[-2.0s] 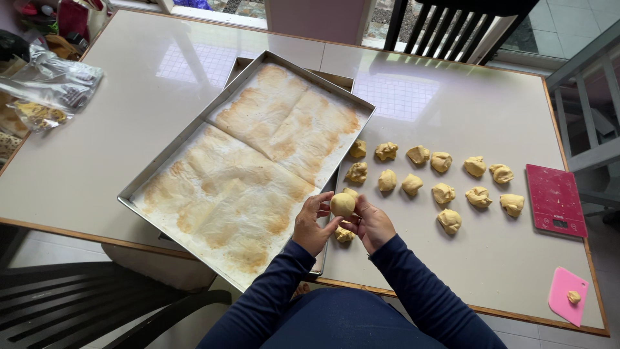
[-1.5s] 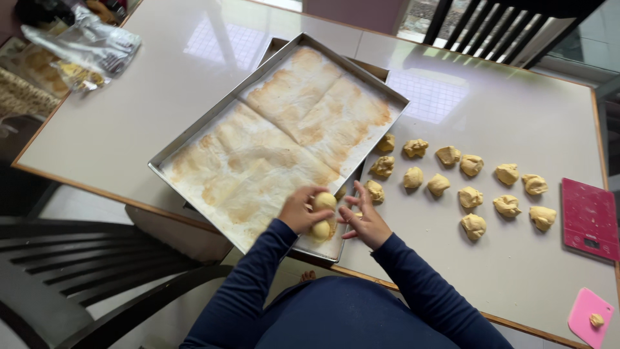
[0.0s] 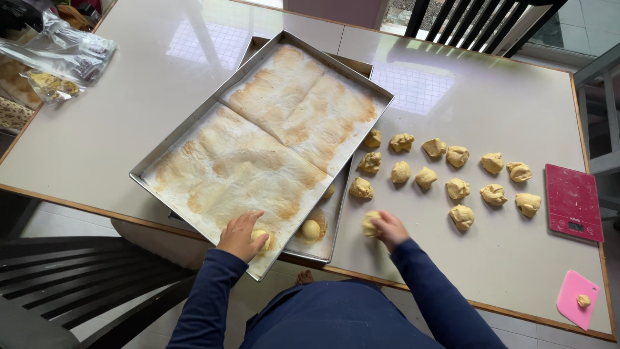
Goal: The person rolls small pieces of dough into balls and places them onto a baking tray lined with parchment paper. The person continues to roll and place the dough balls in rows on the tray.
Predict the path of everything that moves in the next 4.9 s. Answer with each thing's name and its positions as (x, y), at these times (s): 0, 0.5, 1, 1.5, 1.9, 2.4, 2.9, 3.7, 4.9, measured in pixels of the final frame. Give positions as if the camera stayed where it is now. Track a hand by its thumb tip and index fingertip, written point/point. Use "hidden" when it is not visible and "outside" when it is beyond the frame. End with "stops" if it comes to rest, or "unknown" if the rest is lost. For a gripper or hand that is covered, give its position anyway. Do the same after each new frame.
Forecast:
yellow dough ball: (372, 224) (377, 230) (380, 237) (386, 235) (393, 229) (401, 221) (388, 239) (363, 226) (349, 219)
left hand: (265, 236)/(263, 213) (276, 236)/(276, 215) (282, 237)/(284, 217) (295, 240)/(297, 220) (301, 239)/(304, 221) (310, 240)/(314, 220) (345, 243)/(349, 232) (356, 221)/(365, 212) (338, 190)/(353, 187)
right hand: (369, 219)/(370, 208) (366, 218)/(377, 227) (371, 227)/(380, 237) (375, 228)/(383, 232) (387, 208)/(393, 220) (391, 210)/(406, 211) (385, 232)/(389, 230) (350, 236)/(354, 214) (357, 213)/(357, 211)

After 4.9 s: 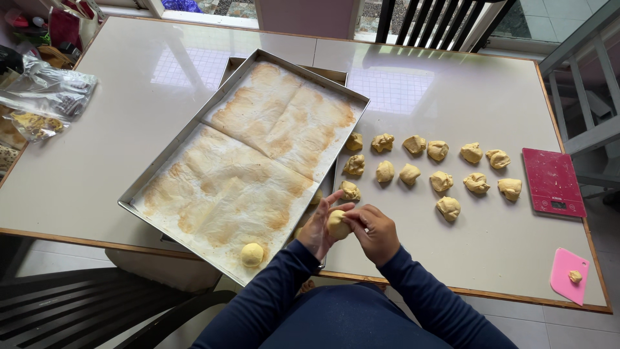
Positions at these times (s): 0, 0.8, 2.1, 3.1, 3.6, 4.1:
yellow dough ball: (338, 224) (323, 222) (213, 221) (207, 221) stops
yellow dough ball: (350, 191) (350, 191) (350, 191) (350, 191) (363, 197) (394, 217)
left hand: (325, 197)/(341, 193) (310, 199)/(332, 200) (226, 219)/(202, 210) (225, 223)/(187, 209) (238, 228)/(217, 212) (252, 227)/(237, 210)
right hand: (345, 217)/(345, 216) (332, 224)/(331, 221) (366, 230)/(375, 210) (361, 209)/(367, 194) (361, 199)/(363, 188) (384, 207)/(399, 213)

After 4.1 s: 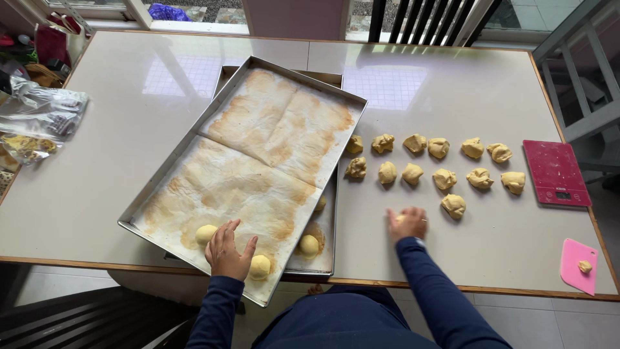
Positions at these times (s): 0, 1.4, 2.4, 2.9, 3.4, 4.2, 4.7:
yellow dough ball: (399, 220) (410, 227) (376, 242) (345, 236) (340, 237) (334, 237) (332, 236)
left hand: (255, 239)/(238, 222) (265, 240)/(254, 222) (332, 239)/(335, 230) (347, 229)/(353, 218) (341, 229)/(342, 216) (334, 230)/(319, 197) (328, 223)/(336, 211)
right hand: (388, 209)/(403, 214) (402, 224)/(419, 220) (372, 232)/(378, 234) (346, 242)/(352, 215) (347, 220)/(350, 224) (340, 230)/(341, 222) (338, 233)/(336, 226)

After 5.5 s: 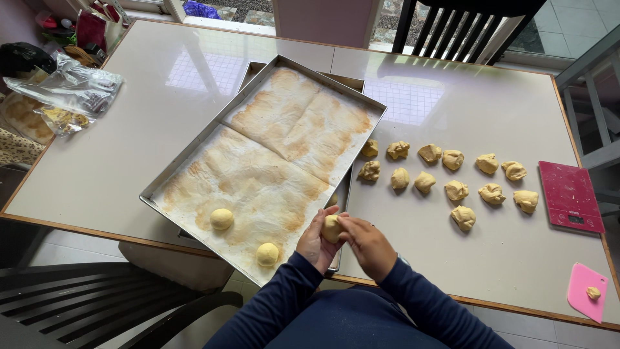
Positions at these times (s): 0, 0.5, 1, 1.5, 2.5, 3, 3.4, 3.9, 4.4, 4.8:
yellow dough ball: (332, 229) (331, 233) (344, 220) (343, 234) (173, 193) stops
yellow dough ball: (369, 171) (369, 171) (369, 171) (369, 171) (369, 171) (369, 171) (369, 171) (369, 176) (385, 202) (398, 225)
left hand: (320, 210)/(336, 207) (322, 211)/(339, 213) (339, 240)/(329, 203) (349, 263)/(335, 213) (185, 187)/(170, 193) (173, 187)/(164, 194) (169, 184)/(147, 191) (225, 189)/(210, 182) (221, 201)/(214, 194) (186, 221)/(182, 216)
right hand: (339, 235)/(337, 219) (334, 239)/(336, 229) (349, 226)/(349, 211) (338, 249)/(359, 208) (402, 240)/(408, 223) (402, 237)/(408, 221) (380, 207)/(382, 197) (366, 180)/(369, 173) (374, 212)/(384, 219) (394, 218)/(403, 219)

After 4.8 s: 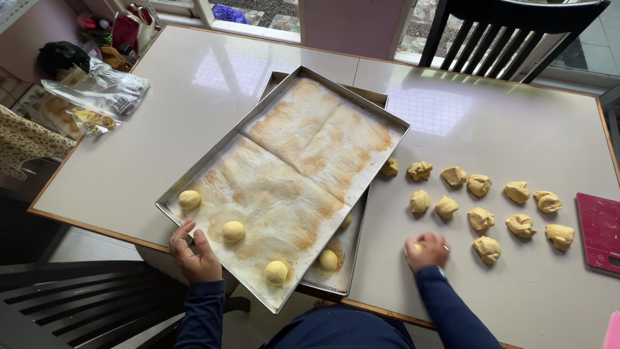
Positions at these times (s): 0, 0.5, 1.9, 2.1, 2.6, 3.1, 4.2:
yellow dough ball: (415, 250) hidden (401, 277) (383, 261) (358, 256) (357, 247) (339, 249)
left hand: (197, 232)/(193, 226) (212, 225)/(210, 219) (280, 223)/(284, 218) (328, 234)/(333, 229) (358, 248)/(358, 230) (350, 233)/(361, 224) (333, 220)/(350, 225)
right hand: (410, 238)/(420, 240) (415, 235)/(423, 241) (401, 261)/(407, 268) (384, 247)/(386, 247) (351, 266)/(363, 232) (355, 252)/(362, 233) (343, 251)/(338, 244)

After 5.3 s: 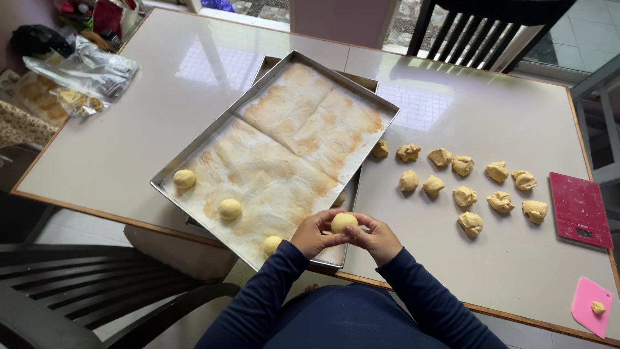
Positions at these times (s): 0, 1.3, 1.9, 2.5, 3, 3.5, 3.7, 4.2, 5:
yellow dough ball: (344, 224) (299, 213) stops
yellow dough ball: (408, 181) (408, 181) (405, 188) (402, 235) (398, 238) (393, 242) (391, 244) (375, 233) (415, 254)
left hand: (348, 241)/(341, 209) (298, 219)/(289, 195) (284, 218)/(283, 191) (293, 222)/(294, 203) (293, 231)/(296, 213) (287, 235)/(289, 219) (291, 233)/(292, 216) (292, 237)/(294, 221) (296, 235)/(299, 221)
right hand: (344, 226)/(344, 214) (385, 246)/(393, 227) (401, 199)/(406, 186) (389, 248)/(399, 230) (363, 234)/(372, 243) (390, 203)/(396, 214) (383, 246)/(388, 240) (364, 231)/(370, 231) (404, 253)/(423, 252)

